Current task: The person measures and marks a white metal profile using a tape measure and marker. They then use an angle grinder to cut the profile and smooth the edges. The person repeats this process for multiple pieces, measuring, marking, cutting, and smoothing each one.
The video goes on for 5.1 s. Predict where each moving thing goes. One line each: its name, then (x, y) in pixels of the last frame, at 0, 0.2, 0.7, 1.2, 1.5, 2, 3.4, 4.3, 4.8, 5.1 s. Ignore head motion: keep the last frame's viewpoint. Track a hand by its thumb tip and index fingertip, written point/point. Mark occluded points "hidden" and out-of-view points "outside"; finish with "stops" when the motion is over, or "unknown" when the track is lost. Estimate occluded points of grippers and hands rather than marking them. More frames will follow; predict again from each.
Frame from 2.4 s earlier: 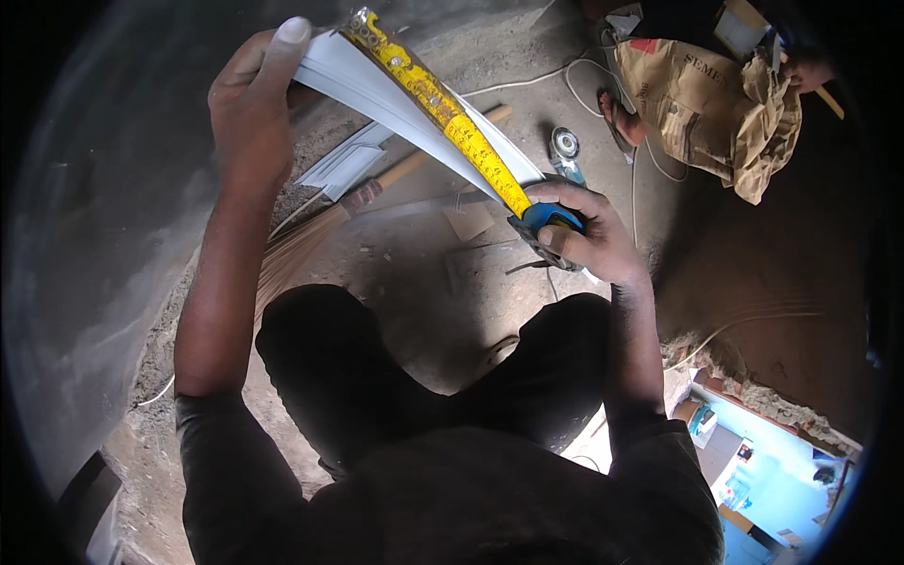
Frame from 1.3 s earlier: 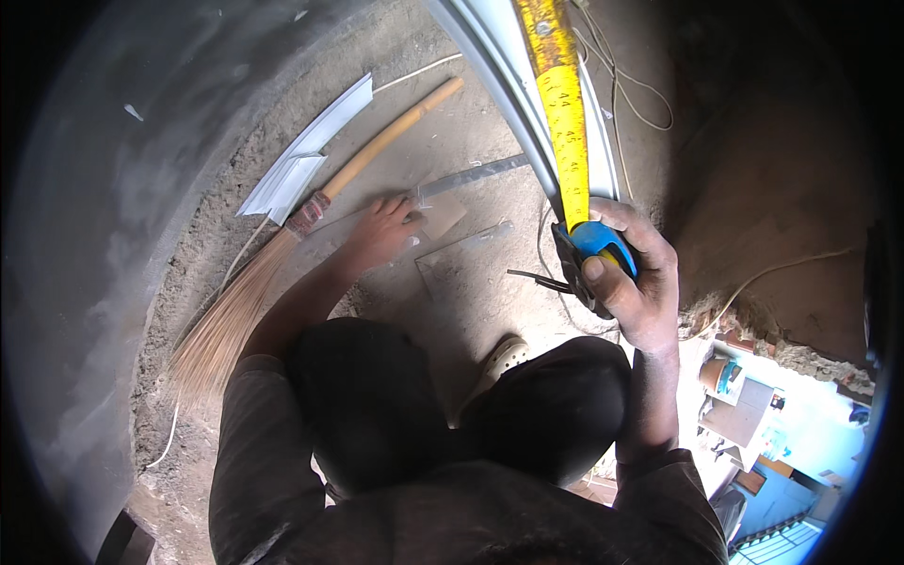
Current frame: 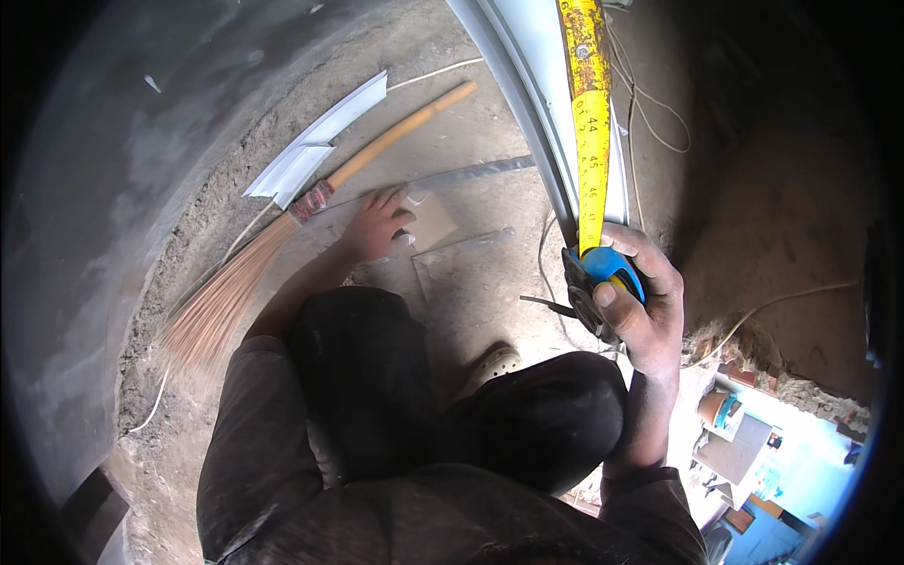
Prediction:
blue tape measure with yellow blade: (603, 285) (589, 278) (582, 266) (572, 255) (558, 254) (560, 251) (575, 261) stops
long white profile: (554, 120) (528, 115) (515, 102) (495, 102) (467, 96) (496, 110) (534, 127) (527, 135) (524, 130) (535, 132)
short white profile offcut: (292, 172) (292, 172) (292, 172) (292, 172) (294, 168) (274, 173) (427, 207) (404, 209) (388, 203) (380, 194)
left hand: (407, 238)/(410, 211) (400, 219)/(396, 196) (396, 214)/(400, 180) (324, 220)/(321, 206) (297, 188)/(277, 168) (291, 173)/(292, 174) (413, 212)/(410, 201) (390, 216)/(380, 205) (373, 209)/(370, 197) (360, 200)/(359, 189)
right hand: (600, 297)/(590, 234) (579, 289)/(575, 225) (570, 273)/(568, 215) (560, 258)/(553, 203) (550, 258)/(540, 201) (548, 257)/(543, 208) (559, 268)/(555, 210) (557, 271)/(550, 211) stops

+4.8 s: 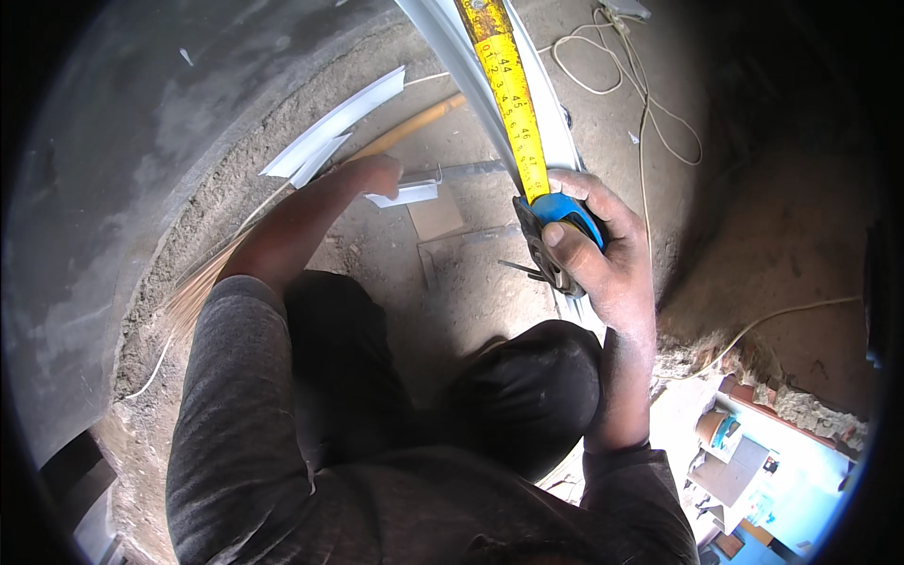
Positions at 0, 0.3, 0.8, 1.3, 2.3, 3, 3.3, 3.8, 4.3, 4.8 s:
blue tape measure with yellow blade: (559, 233) (561, 234) (670, 153) (575, 78) (589, 92) (626, 137) (613, 134) (618, 124) (643, 128) (645, 137)
long white profile: (523, 113) (532, 115) (643, 157) (570, 90) (564, 111) (594, 153) (567, 156) (575, 140) (600, 145) (614, 149)
short white profile offcut: (403, 192) (396, 183) (371, 200) (326, 213) (354, 196) (390, 185) (395, 181) (381, 183) (412, 186) (449, 176)
left hand: (387, 196)/(386, 185) (376, 187)/(377, 178) (351, 203)/(350, 192) (313, 219)/(308, 205) (330, 198)/(321, 189) (362, 184)/(359, 167) (368, 189)/(371, 180) (362, 187)/(363, 181) (392, 182)/(392, 173) (423, 181)/(422, 175)
right hand: (544, 236)/(543, 183) (548, 239)/(544, 184) (708, 144)/(683, 123) (608, 55)/(596, 49) (625, 78)/(603, 70) (659, 125)/(637, 111) (648, 123)/(621, 108) (655, 111)/(628, 94) (684, 118)/(657, 99) (682, 122)/(661, 105)

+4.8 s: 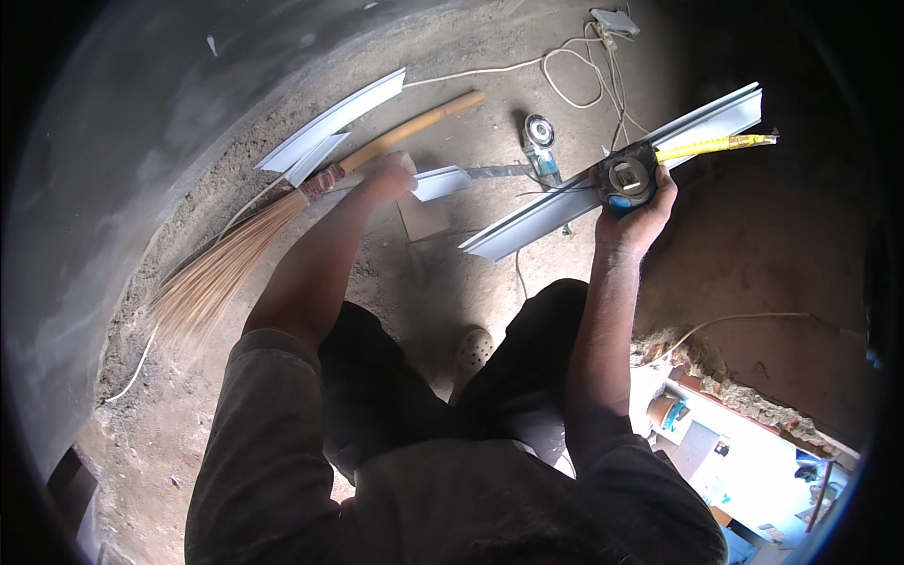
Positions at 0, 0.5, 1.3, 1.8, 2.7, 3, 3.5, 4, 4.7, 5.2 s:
blue tape measure with yellow blade: (627, 178) (588, 155) (577, 160) (572, 159) (567, 138) (493, 132) (357, 217) (371, 231) (270, 317) (259, 358)
long white profile: (599, 184) (585, 155) (559, 172) (555, 162) (540, 159) (497, 86) (282, 147) (255, 185) (160, 306) (145, 380)
short white profile offcut: (439, 182) (444, 191) (407, 260) stops
left hand: (412, 185)/(410, 178) (413, 188)/(412, 181) (375, 248)/(382, 244) (383, 242)/(387, 235) (415, 185)/(404, 181) (400, 97)/(401, 99) (184, 63)/(182, 60) (179, 123)/(156, 126) (47, 345)/(71, 232) unknown
right hand: (661, 171)/(645, 152) (616, 142)/(608, 128) (607, 144)/(589, 136) (605, 141)/(581, 133) (594, 120)/(569, 112) (506, 108)/(500, 89) (348, 233)/(328, 191) (361, 249)/(349, 202) (263, 338)/(246, 287) (253, 379)/(228, 333)

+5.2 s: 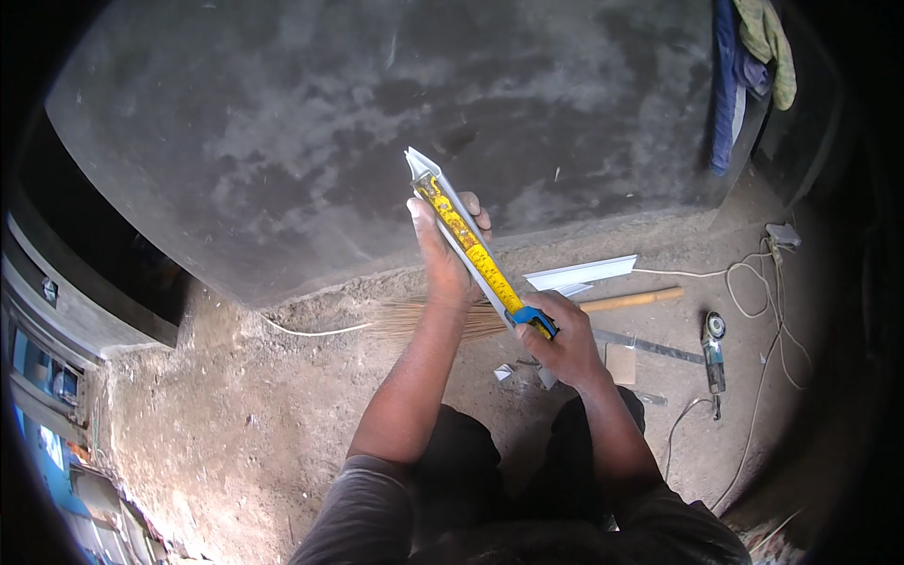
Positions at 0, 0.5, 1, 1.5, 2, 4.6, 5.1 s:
blue tape measure with yellow blade: (534, 322) (532, 327) (529, 325) (604, 314) (564, 298) (623, 403) (615, 406)
long white profile: (483, 266) (483, 266) (481, 268) (508, 279) (523, 286) (555, 346) (553, 349)
left hand: (400, 202)/(461, 201) (400, 202)/(460, 202) (380, 197)/(446, 190) (360, 216)/(422, 204) (420, 231)/(477, 235) (443, 251)/(482, 261) (438, 247)/(476, 259)
right hand: (522, 330)/(526, 299) (520, 333)/(522, 304) (516, 335)/(522, 303) (591, 322)/(589, 305) (549, 308)/(549, 289) (560, 357)/(567, 343) (543, 350)/(554, 335)

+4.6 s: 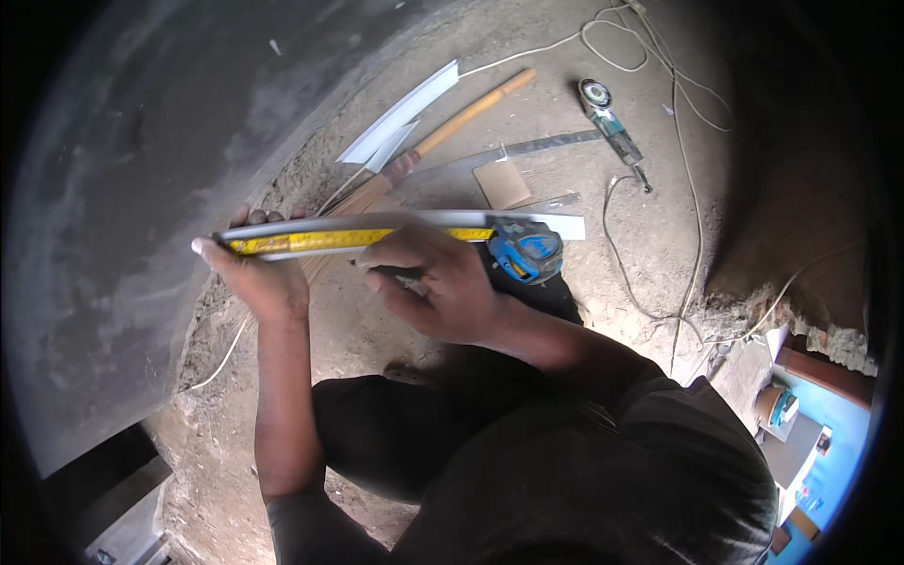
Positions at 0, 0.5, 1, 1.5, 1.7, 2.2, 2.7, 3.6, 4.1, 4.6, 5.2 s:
long white profile: (395, 230) (399, 232) (389, 226) (378, 228) (375, 228) (376, 225) (377, 224) (378, 226) (375, 226) (365, 226) (365, 227)
dark marker pen: (395, 271) (378, 271) (395, 254) (375, 258) (374, 258) (370, 259) (368, 257) (367, 256) (350, 264) (346, 267) (343, 268)
right hand: (385, 273)/(379, 254) (362, 274)/(357, 252) (367, 262)/(368, 247) (349, 266)/(352, 251) (350, 263)/(352, 249) (349, 261)/(346, 246) (346, 260)/(347, 247) (342, 262)/(345, 248) (329, 269)/(327, 253) (325, 272)/(322, 256) (323, 268)/(317, 253)

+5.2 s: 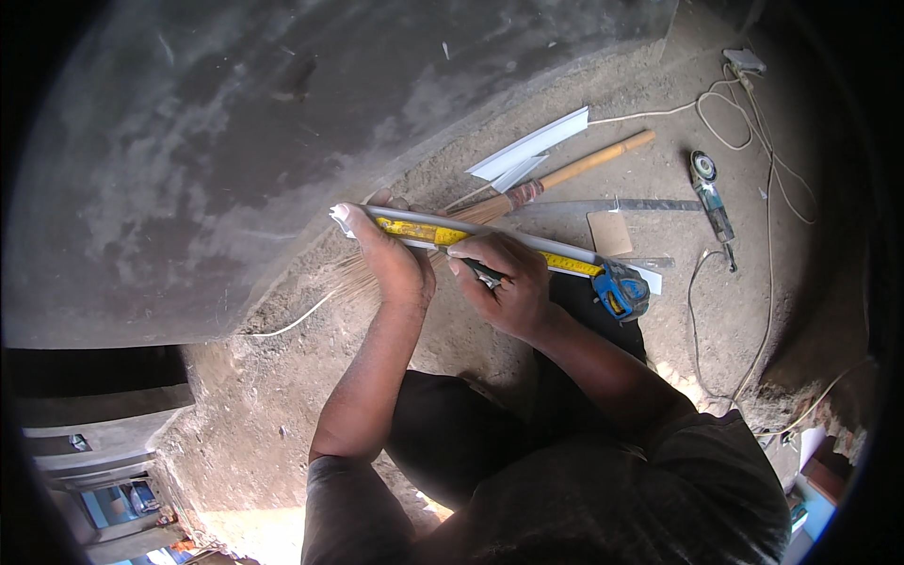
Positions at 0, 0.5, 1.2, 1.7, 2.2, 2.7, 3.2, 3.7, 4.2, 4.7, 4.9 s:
dark marker pen: (477, 268) (476, 267) (476, 268) (480, 270) (507, 265) (542, 248) (519, 254) (506, 259) (487, 261) (483, 263) (474, 267)
right hand: (458, 264)/(459, 249) (457, 262)/(458, 247) (456, 263)/(459, 250) (458, 264)/(458, 252) (479, 259)/(478, 239) (522, 235)/(515, 210) (497, 256)/(491, 231) (485, 257)/(485, 235) (467, 258)/(467, 241) (463, 261)/(465, 245) (458, 264)/(458, 249)

